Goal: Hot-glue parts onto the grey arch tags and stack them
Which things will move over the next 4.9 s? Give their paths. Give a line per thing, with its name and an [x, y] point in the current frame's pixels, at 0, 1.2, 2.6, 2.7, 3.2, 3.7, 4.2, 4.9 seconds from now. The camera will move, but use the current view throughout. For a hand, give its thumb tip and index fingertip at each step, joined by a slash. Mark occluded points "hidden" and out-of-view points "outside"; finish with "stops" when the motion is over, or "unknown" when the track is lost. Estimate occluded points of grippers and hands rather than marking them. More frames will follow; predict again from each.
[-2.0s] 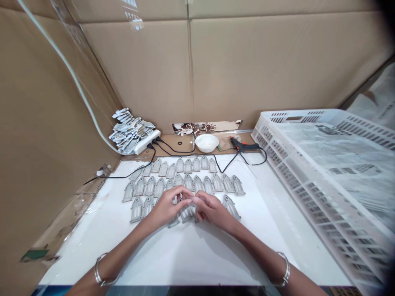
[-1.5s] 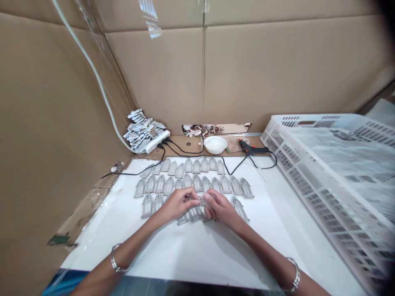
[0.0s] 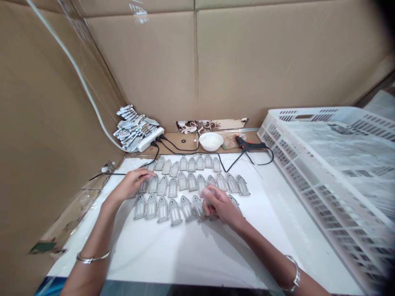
stack of clear plastic panes: [204, 195] [205, 193] [198, 200] [199, 199] [205, 199] stops
clear plastic pane: hidden hidden hidden [194, 199] [173, 185] [144, 177] [143, 183] [143, 184]
left hand: [153, 176]/[156, 177] [156, 184]/[156, 181] [194, 202]/[193, 198] [194, 203]/[194, 198] [175, 183]/[177, 183] [148, 176]/[147, 175] [146, 180]/[145, 180] [148, 181]/[147, 180]
right hand: [202, 189]/[204, 198] [203, 188]/[203, 197] [196, 194]/[203, 205] [197, 193]/[203, 204] [203, 187]/[205, 199] stops

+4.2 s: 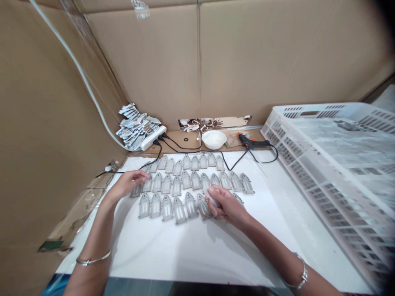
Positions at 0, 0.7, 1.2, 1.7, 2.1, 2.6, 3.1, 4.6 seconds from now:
stack of clear plastic panes: [211, 197] [211, 198] [211, 198] [210, 195] [209, 196] [202, 202] [203, 199] [216, 187]
clear plastic pane: hidden hidden hidden hidden [203, 192] [176, 185] [134, 185] hidden
left hand: [149, 179]/[149, 179] [152, 180]/[150, 179] [151, 181]/[151, 178] [183, 182]/[181, 180] [207, 192]/[200, 191] [178, 183]/[174, 181] [138, 185]/[134, 180] [219, 193]/[214, 187]
right hand: [207, 186]/[209, 198] [207, 187]/[209, 199] [207, 187]/[209, 199] [206, 188]/[208, 201] [207, 189]/[208, 202] [200, 197]/[202, 208] [201, 194]/[203, 206] [215, 180]/[214, 193]

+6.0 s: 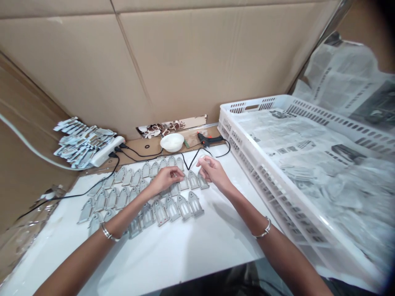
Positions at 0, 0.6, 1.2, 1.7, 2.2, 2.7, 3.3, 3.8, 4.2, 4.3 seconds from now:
stack of clear plastic panes: [201, 165] [202, 167] [201, 170] [204, 169] [207, 165] [204, 166] [207, 166] [212, 163] stops
clear plastic pane: hidden hidden [192, 168] [193, 178] [195, 181] hidden hidden hidden hidden hidden
left hand: [185, 179]/[183, 177] [187, 178]/[184, 174] [192, 166]/[190, 164] [196, 176]/[194, 175] [199, 175]/[196, 170] [201, 162]/[194, 164] [203, 171]/[200, 172] [207, 178]/[204, 178] stops
right hand: [197, 158]/[199, 167] [197, 159]/[199, 168] [199, 158]/[197, 171] [201, 160]/[198, 162] [204, 154]/[202, 166] [202, 155]/[205, 172] [206, 162]/[204, 159] [209, 152]/[206, 159] stops

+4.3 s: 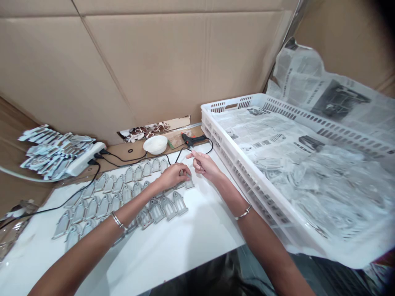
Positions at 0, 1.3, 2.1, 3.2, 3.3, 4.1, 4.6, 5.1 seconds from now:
stack of clear plastic panes: [194, 161] [184, 173] [173, 179] [174, 180] [174, 179] [165, 187] hidden hidden
left hand: [191, 179]/[190, 176] [180, 201]/[178, 202] [173, 180]/[175, 174] [171, 207]/[170, 206] [171, 206]/[169, 206] [164, 189]/[167, 186] [156, 202]/[157, 201] [156, 208]/[156, 208]
right hand: [191, 150]/[187, 159] [179, 166]/[177, 170] [167, 177]/[181, 192] [167, 177]/[173, 182] [168, 175]/[174, 181] [162, 190]/[169, 195] [164, 195]/[163, 191] [167, 188]/[167, 184]

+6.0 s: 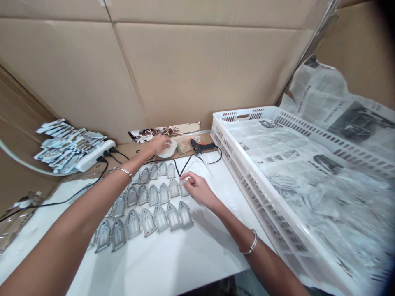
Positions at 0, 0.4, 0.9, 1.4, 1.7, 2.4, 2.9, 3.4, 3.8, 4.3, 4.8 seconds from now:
small bunch of clear plastic panes: hidden hidden hidden hidden hidden [162, 138] [162, 134] [157, 185] [151, 199] [144, 206] [164, 188]
left hand: [171, 146]/[171, 144] [168, 143]/[168, 143] [166, 145]/[168, 144] [166, 145]/[166, 145] [166, 144]/[166, 145] [164, 138]/[164, 139] [162, 133]/[161, 134] [156, 190]/[158, 192] [145, 207]/[150, 201] [140, 205]/[139, 205] [157, 213]/[156, 210]
right hand: [184, 184]/[181, 183] [184, 184]/[180, 183] [184, 184]/[180, 184] [183, 185]/[179, 185] [183, 186]/[179, 186] [182, 186]/[179, 186] [182, 163]/[176, 170] [155, 175]/[155, 183] [145, 193]/[150, 197] [138, 201]/[146, 210] [163, 179]/[165, 185]

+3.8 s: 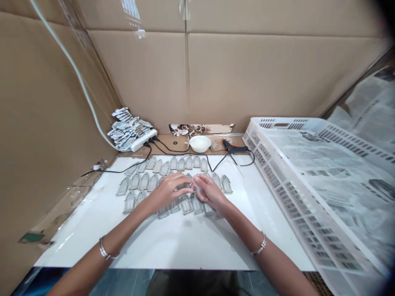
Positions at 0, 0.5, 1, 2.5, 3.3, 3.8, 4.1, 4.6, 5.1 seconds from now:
small bunch of clear plastic panes: [196, 183] [191, 188] [208, 177] [196, 184] [198, 184] [198, 184] [190, 193] [191, 193] [196, 192]
left hand: [192, 189]/[193, 185] [191, 186]/[185, 186] [197, 197]/[195, 195] [198, 190]/[195, 186] [178, 190]/[176, 189] [176, 199]/[176, 199] [187, 200]/[184, 196] [187, 196]/[185, 195] [169, 183]/[171, 182]
right hand: [193, 177]/[194, 182] [190, 182]/[192, 192] [209, 169]/[206, 175] [195, 179]/[201, 191] [194, 179]/[197, 190] [195, 178]/[199, 190] [187, 187]/[196, 199] [189, 183]/[190, 200] [195, 186]/[193, 191]

